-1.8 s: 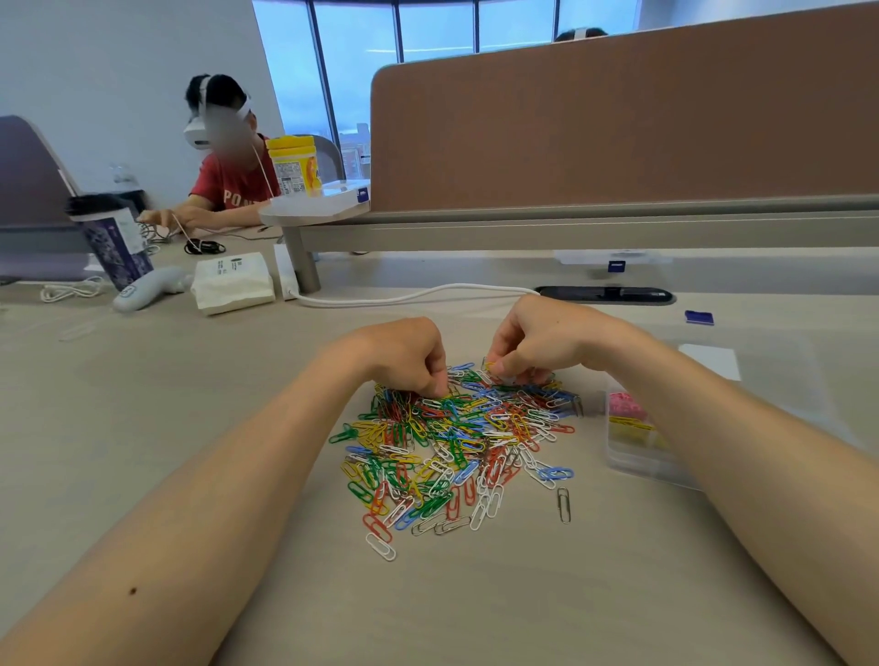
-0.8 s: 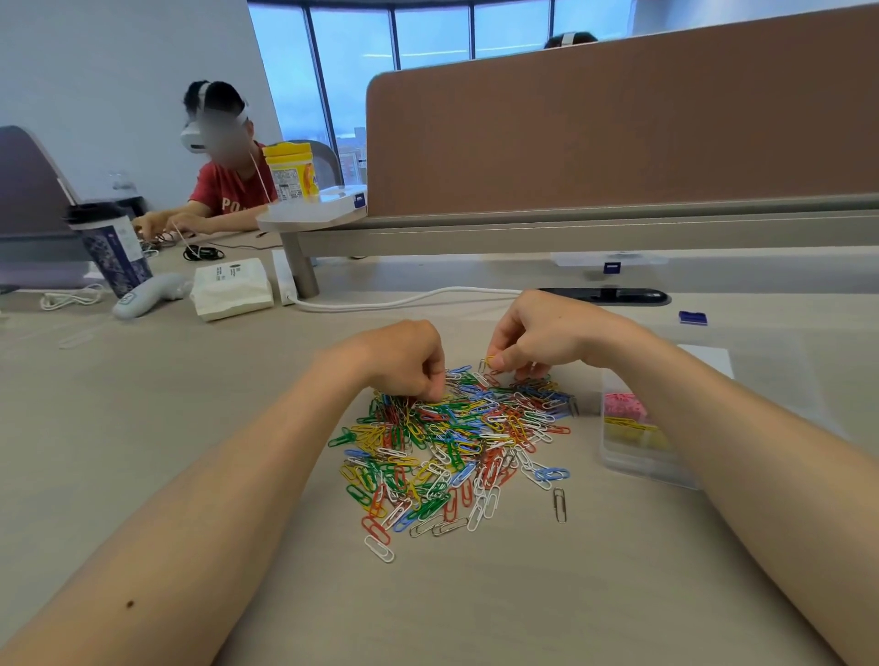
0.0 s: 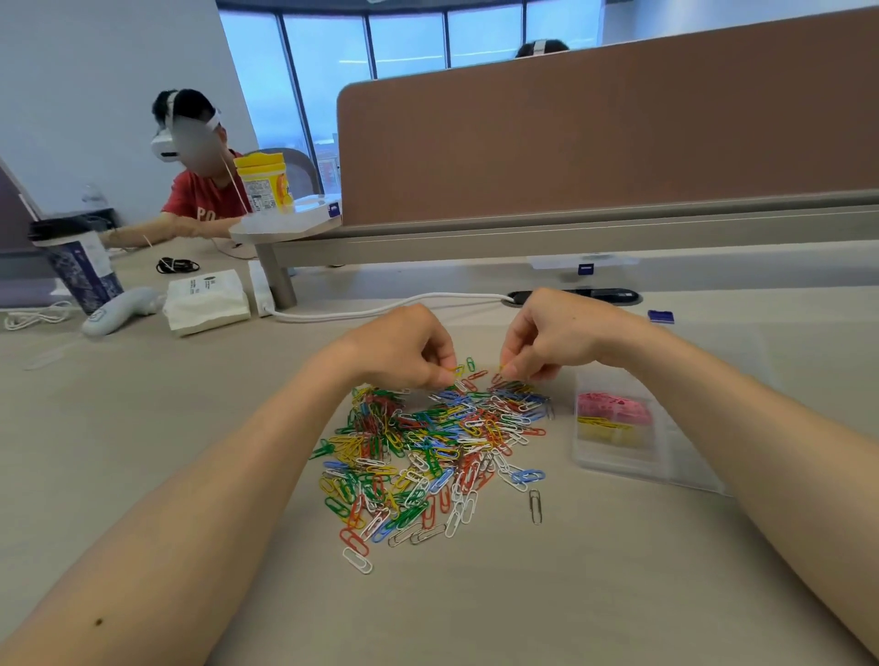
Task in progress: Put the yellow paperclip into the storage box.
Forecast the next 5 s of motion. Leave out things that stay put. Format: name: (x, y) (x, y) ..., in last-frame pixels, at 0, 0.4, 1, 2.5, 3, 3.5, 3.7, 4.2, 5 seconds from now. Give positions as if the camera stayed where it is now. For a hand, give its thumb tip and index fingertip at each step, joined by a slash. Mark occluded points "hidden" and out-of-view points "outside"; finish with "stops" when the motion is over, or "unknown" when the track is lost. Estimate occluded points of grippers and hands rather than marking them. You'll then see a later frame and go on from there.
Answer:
yellow paperclip: (497, 375) (613, 406) (651, 427) hidden hidden hidden hidden hidden hidden
yellow paperclip: (460, 371) (594, 398) (639, 424) hidden hidden hidden hidden hidden hidden
yellow paperclip: hidden hidden hidden hidden (475, 383) (478, 375) (480, 374) (486, 368) (491, 365)
left hand: (451, 378)/(450, 376) (587, 398)/(587, 392) (630, 420)/(638, 409) (452, 407)/(455, 405) (467, 376)/(467, 388) (445, 413)/(445, 412) (445, 416)/(443, 419) (445, 411)/(440, 410) (439, 414)/(446, 405)
right hand: (504, 374)/(504, 372) (634, 406)/(614, 402) (669, 412)/(648, 405) (500, 407)/(504, 410) (481, 388)/(486, 393) (490, 378)/(499, 386) (491, 373)/(497, 380) (493, 369)/(498, 376) (496, 365)/(501, 374)

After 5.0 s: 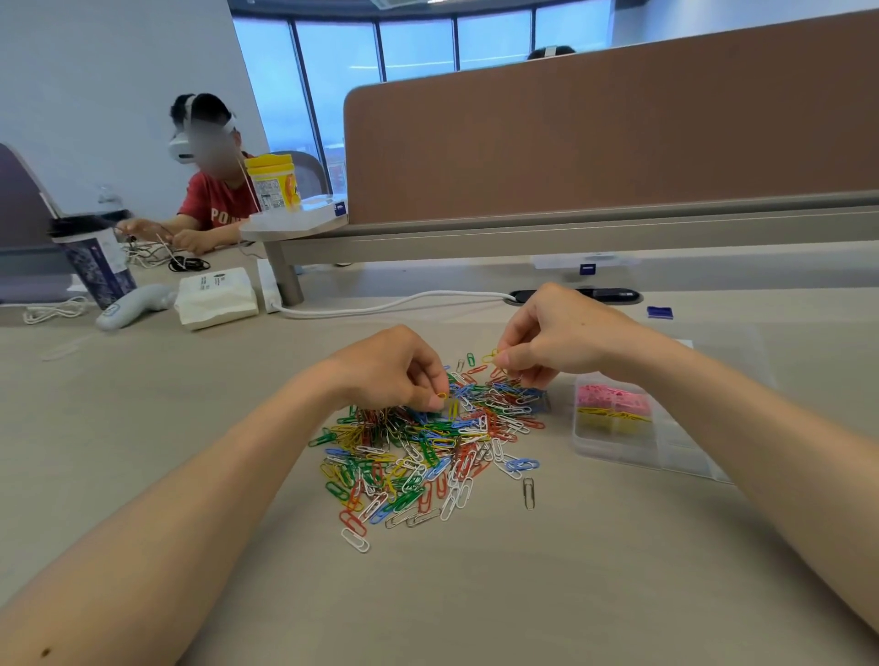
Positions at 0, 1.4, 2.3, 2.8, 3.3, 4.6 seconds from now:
yellow paperclip: (452, 406) (462, 391) hidden hidden hidden hidden
yellow paperclip: hidden hidden hidden hidden (519, 395) (616, 412)
left hand: (438, 404)/(445, 396) (456, 393)/(454, 392) (594, 376)/(594, 369) (500, 387)/(502, 385) (513, 390)/(512, 387) (591, 401)/(597, 387)
right hand: (494, 357)/(499, 366) (500, 357)/(505, 364) (621, 392)/(614, 392) (534, 372)/(531, 371) (522, 390)/(523, 388) (628, 398)/(614, 389)

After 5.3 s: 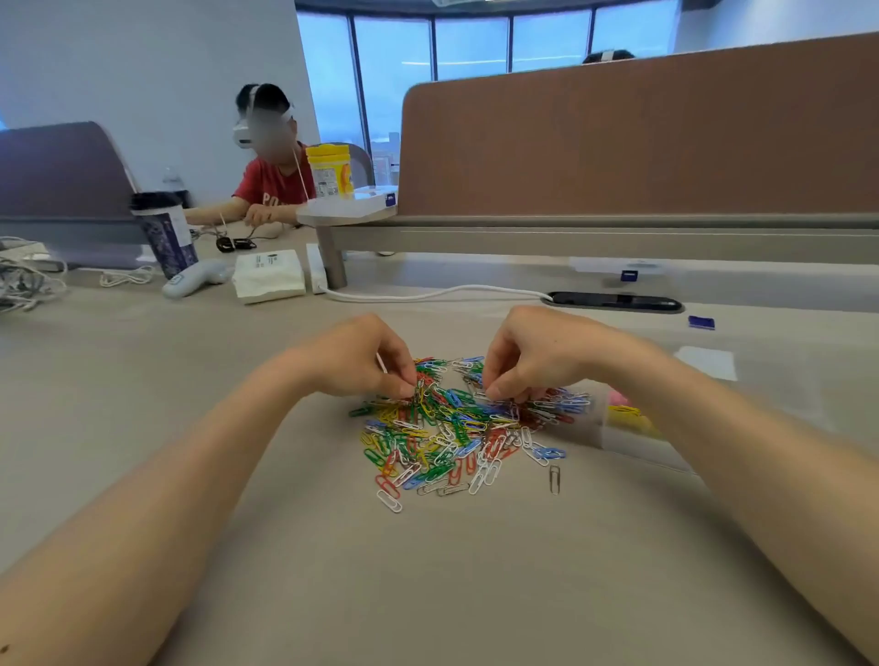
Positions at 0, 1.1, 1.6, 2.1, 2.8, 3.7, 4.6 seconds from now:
yellow paperclip: hidden (389, 414) (376, 402) (375, 402) (380, 407) (613, 369) hidden
left hand: (414, 389)/(418, 383) (377, 415)/(381, 407) (364, 395)/(368, 394) (363, 406)/(377, 397) (375, 409)/(373, 407) (611, 378)/(609, 367) (466, 326)/(471, 324)
right hand: (488, 394)/(489, 392) (405, 409)/(407, 404) (391, 425)/(381, 416) (399, 412)/(408, 413) (404, 393)/(411, 394) (624, 376)/(621, 373) (528, 362)/(529, 363)

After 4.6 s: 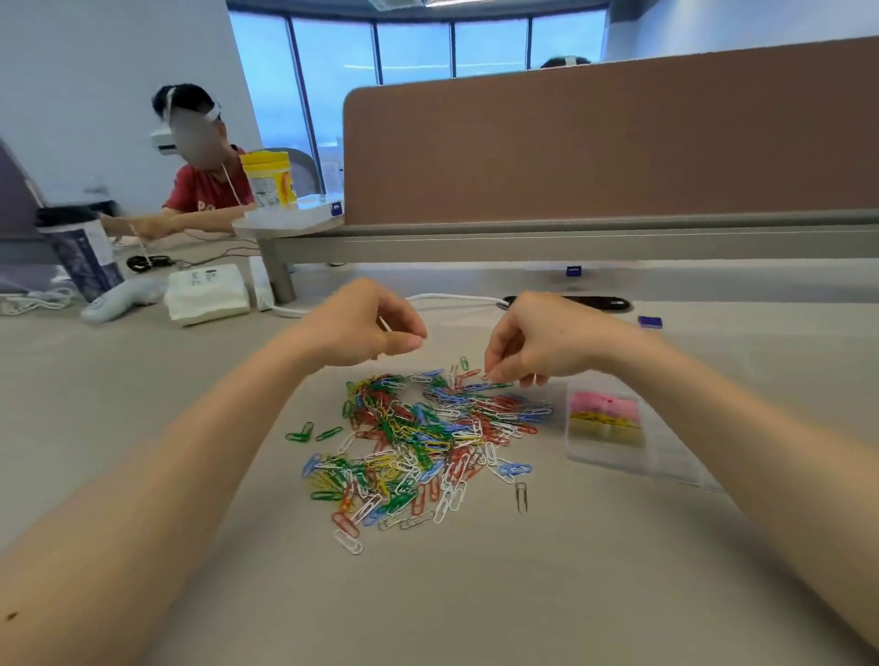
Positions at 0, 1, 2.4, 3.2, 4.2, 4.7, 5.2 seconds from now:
yellow paperclip: hidden (360, 388) (375, 368) (372, 375) (371, 377) (381, 362) (372, 377)
left hand: (421, 341)/(426, 338) (347, 381)/(350, 387) (361, 402)/(368, 397) (357, 386)/(363, 375) (358, 372)/(364, 380) (367, 377)/(362, 386) (367, 366)/(365, 364)
right hand: (487, 375)/(488, 375) (366, 385)/(365, 383) (384, 368)/(387, 371) (386, 378)/(387, 380) (382, 376)/(385, 382) (391, 366)/(394, 374) (384, 380)/(386, 383)

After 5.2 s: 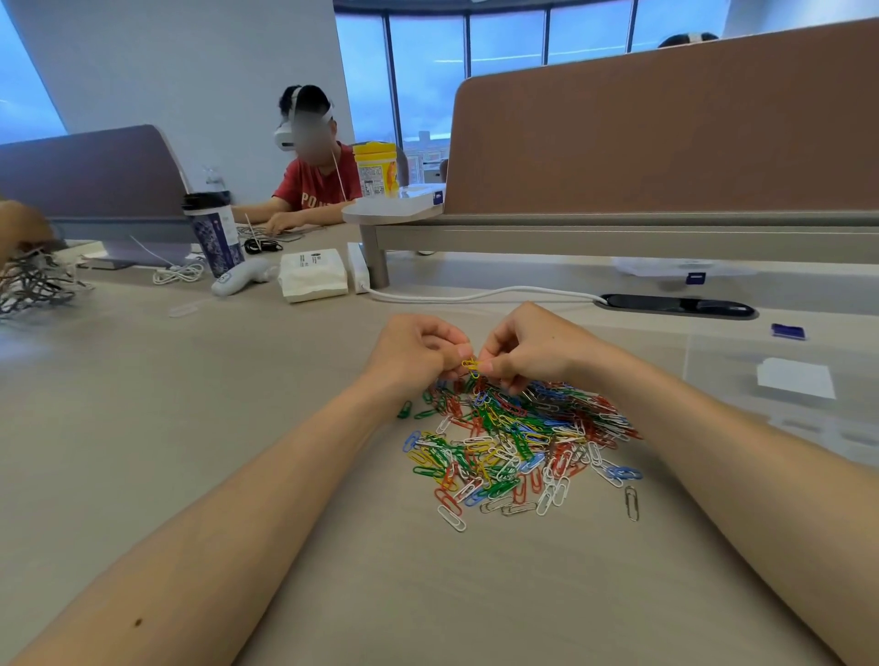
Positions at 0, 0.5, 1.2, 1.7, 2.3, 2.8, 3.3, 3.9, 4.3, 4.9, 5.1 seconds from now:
yellow paperclip: (471, 364) (476, 356) (485, 351) (631, 361) (719, 429) hidden hidden hidden hidden hidden hidden
left hand: (467, 352)/(466, 350) (477, 344)/(473, 338) (490, 341)/(481, 333) (640, 341)/(631, 332) (701, 390)/(700, 386) (520, 384)/(510, 374) (430, 433)/(434, 419) (418, 421)/(418, 423) (422, 461)/(425, 444) (417, 435)/(424, 427) (407, 430)/(425, 415)
right hand: (482, 367)/(483, 371) (486, 364)/(487, 370) (493, 356)/(496, 366) (643, 357)/(648, 364) (728, 418)/(724, 412) (609, 381)/(612, 382) (479, 414)/(489, 415) (452, 438)/(456, 440) (460, 421)/(455, 419) (452, 429)/(458, 428) (458, 418)/(450, 419)

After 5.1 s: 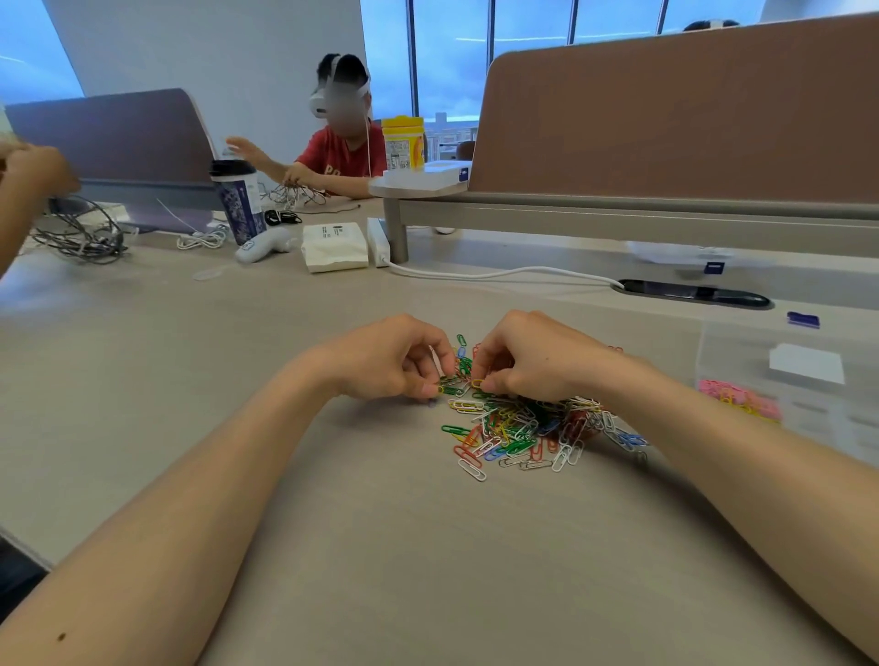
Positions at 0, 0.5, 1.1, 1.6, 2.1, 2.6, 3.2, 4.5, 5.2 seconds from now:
yellow paperclip: (467, 405) (467, 405) (471, 404) (468, 407) (476, 407) (693, 365) (729, 408) hidden hidden
yellow paperclip: hidden hidden (480, 373) (478, 372) (511, 366) (718, 376) (742, 412) hidden hidden
left hand: (428, 392)/(446, 378) (433, 376)/(446, 373) (461, 399)/(467, 399) (449, 402)/(454, 406) (461, 401)/(474, 403) (685, 364)/(675, 353) (719, 391)/(732, 392) (515, 404)/(504, 400) (495, 397)/(495, 399)
right hand: (477, 382)/(470, 383) (464, 398)/(471, 397) (483, 375)/(490, 379) (482, 375)/(491, 380) (511, 364)/(521, 372) (730, 376)/(720, 376) (749, 403)/(742, 403) (524, 414)/(520, 407) (528, 410)/(527, 402)

